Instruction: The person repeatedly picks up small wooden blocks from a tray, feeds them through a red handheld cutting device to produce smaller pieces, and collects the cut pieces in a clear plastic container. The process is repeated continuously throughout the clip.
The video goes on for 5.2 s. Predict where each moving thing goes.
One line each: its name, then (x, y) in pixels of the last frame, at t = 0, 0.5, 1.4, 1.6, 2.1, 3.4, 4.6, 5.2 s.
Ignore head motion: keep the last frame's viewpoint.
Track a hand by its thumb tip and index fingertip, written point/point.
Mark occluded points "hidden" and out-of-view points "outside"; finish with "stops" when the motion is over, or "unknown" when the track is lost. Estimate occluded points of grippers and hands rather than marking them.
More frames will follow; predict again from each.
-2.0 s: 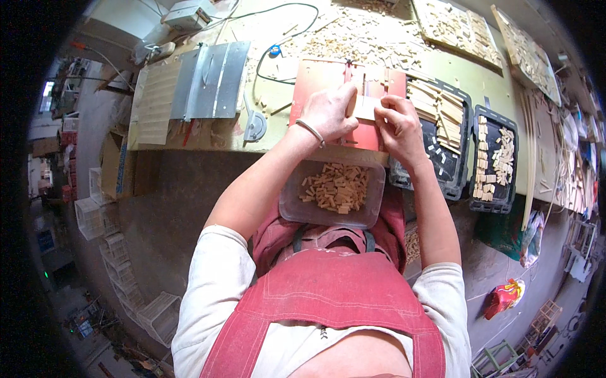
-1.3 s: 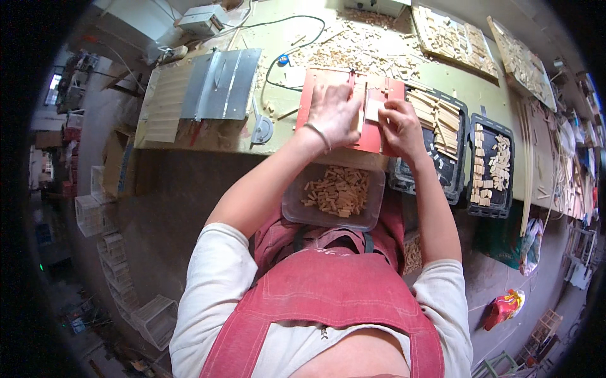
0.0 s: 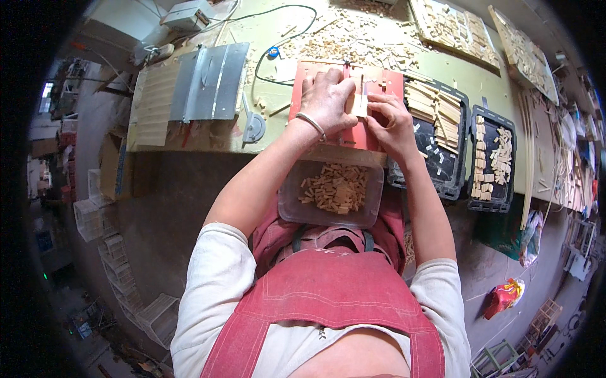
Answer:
bundle of wooden strips: (359, 105) (361, 102) (488, 178) (490, 177) (491, 179) (491, 179) hidden hidden
bundle of wooden strips: (448, 135) (448, 135) (448, 135) (448, 135) (448, 135) (449, 136) (379, 134) (368, 134)
left hand: (351, 117)/(348, 90) (348, 119)/(344, 94) (334, 209)/(339, 184) (333, 211)/(339, 186) (334, 214)/(337, 190) (331, 214)/(334, 192) (359, 147)/(360, 131) (346, 145)/(345, 141)
right hand: (368, 117)/(369, 107) (362, 111)/(368, 106) (482, 180)/(492, 174) (487, 179)/(495, 175) (438, 132)/(441, 132) (450, 147)/(458, 134) (385, 150)/(396, 128) (381, 145)/(386, 126)

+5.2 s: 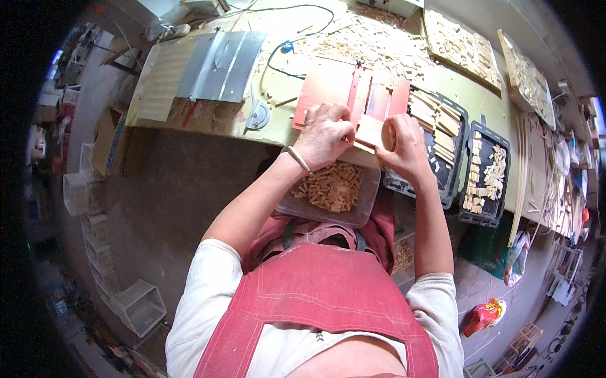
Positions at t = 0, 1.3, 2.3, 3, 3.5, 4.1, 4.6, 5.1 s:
bundle of wooden strips: (371, 132) (369, 127) (368, 128) (369, 127) (366, 127) (368, 116) (371, 102) (374, 105)
left hand: (348, 141)/(348, 138) (350, 135)/(356, 105) (346, 133)/(353, 109) (347, 136)/(354, 109) (348, 137)/(354, 108) (352, 126)/(356, 98) (355, 112)/(359, 85) (353, 121)/(358, 87)
right hand: (382, 146)/(389, 128) (414, 109)/(397, 98) (415, 118)/(400, 107) (390, 151)/(389, 138) (376, 144)/(380, 120) (378, 132)/(383, 110) (380, 117)/(383, 96) (382, 117)/(386, 95)

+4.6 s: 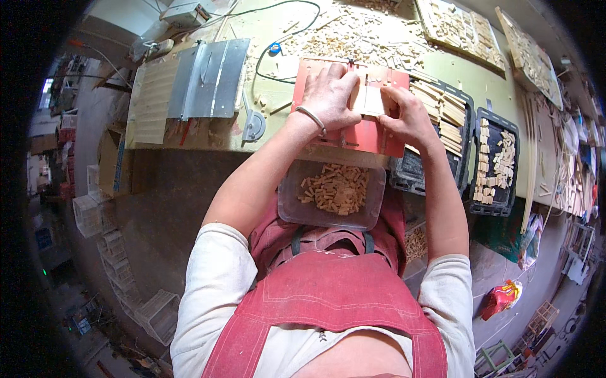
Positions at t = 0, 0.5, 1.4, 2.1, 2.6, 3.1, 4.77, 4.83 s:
bundle of wooden strips: (368, 100) (373, 103) (361, 131) (363, 110) (368, 91) (368, 100) (489, 191) (489, 191)
left hand: (353, 113)/(353, 83) (351, 123)/(353, 85) (352, 146)/(351, 112) (354, 128)/(354, 91) (356, 109)/(354, 76) (339, 177)/(349, 141) (331, 223)/(332, 196) (330, 224)/(331, 197)
right hand: (379, 116)/(381, 91) (382, 115)/(384, 90) (371, 148)/(373, 119) (372, 124)/(375, 98) (370, 109)/(379, 90) (360, 117)/(377, 91) (443, 153)/(448, 127) (443, 153)/(448, 128)

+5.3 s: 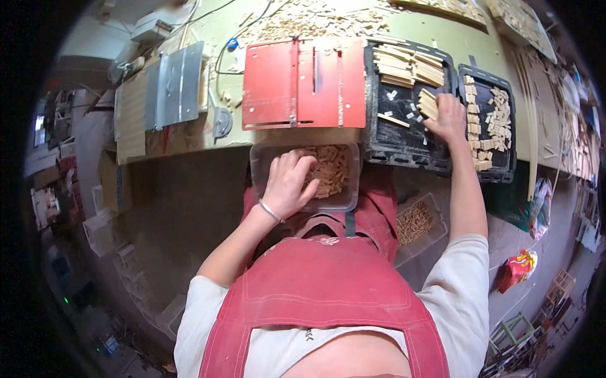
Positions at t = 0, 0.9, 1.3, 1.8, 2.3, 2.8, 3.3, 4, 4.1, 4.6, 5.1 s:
bundle of wooden strips: (429, 105) (429, 110) (429, 111) (429, 111) (428, 113) (426, 112) (411, 119) (320, 108) stops
left hand: (314, 181)/(312, 161) (322, 146)/(318, 124) (325, 145)/(323, 122) (335, 146)/(329, 121) (342, 150)/(332, 131) (342, 166)/(335, 146) (313, 195)/(308, 172) (313, 163)/(307, 141) (313, 156)/(307, 134) (307, 144)/(294, 118) (314, 120)/(299, 89)
right hand: (433, 118)/(437, 100) (428, 123)/(435, 104) (428, 122)/(436, 104) (428, 123)/(435, 104) (429, 124)/(436, 106) (427, 123)/(434, 106) (415, 131)/(419, 107) (334, 107)/(338, 92) (337, 98)/(339, 92) (341, 122)/(340, 88) (349, 84)/(358, 62)

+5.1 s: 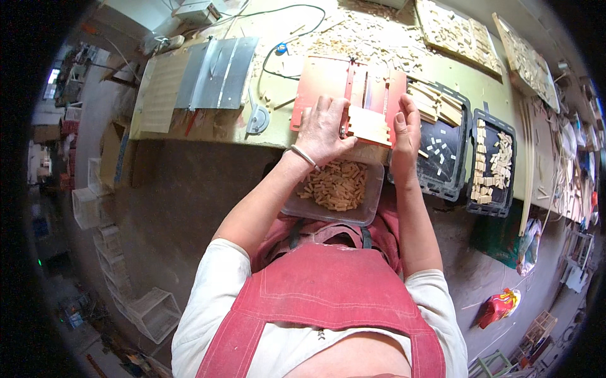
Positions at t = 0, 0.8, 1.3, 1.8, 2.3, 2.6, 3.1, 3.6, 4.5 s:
bundle of wooden strips: (368, 126) (368, 126) (367, 124) (367, 125) (365, 124) (365, 124) (367, 113) (370, 99) (360, 127)
left hand: (352, 137)/(346, 106) (350, 136)/(351, 108) (350, 137)/(352, 107) (350, 136)/(353, 108) (351, 136)/(353, 107) (352, 136)/(353, 106) (353, 126)/(352, 98) (357, 109)/(357, 83) (350, 141)/(352, 110)
right hand: (395, 112)/(401, 94) (404, 124)/(406, 114) (381, 131)/(392, 107) (381, 141)/(385, 115) (379, 141)/(382, 118) (380, 140)/(382, 119) (376, 129)/(384, 112) (379, 114)/(385, 98) (366, 141)/(372, 125)

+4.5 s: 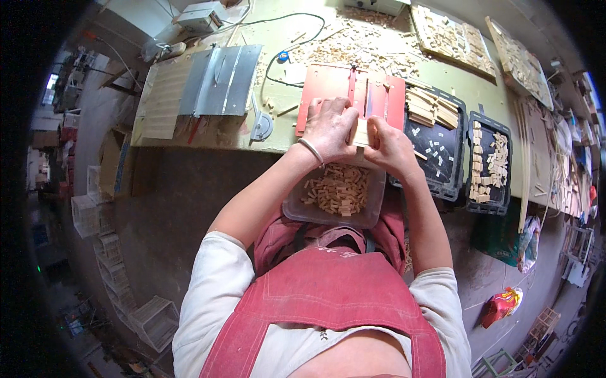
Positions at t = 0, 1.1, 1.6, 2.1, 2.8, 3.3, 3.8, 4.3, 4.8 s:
bundle of wooden strips: (362, 132) (362, 119) (365, 101) (364, 104) (459, 177) (484, 179) (480, 174) (481, 178) hidden
left hand: (352, 146)/(354, 117) (354, 132)/(354, 102) (360, 117)/(356, 86) (340, 150)/(348, 120) (326, 206)/(334, 180) (329, 213)/(336, 188) (330, 220)/(334, 195) stops
right hand: (368, 146)/(373, 131) (370, 131)/(375, 115) (371, 116)/(376, 102) (360, 120)/(376, 100) (450, 182)/(464, 176) (477, 181)/(491, 181) (476, 176)/(485, 176) (485, 181)/(491, 182) (482, 172)/(486, 167)

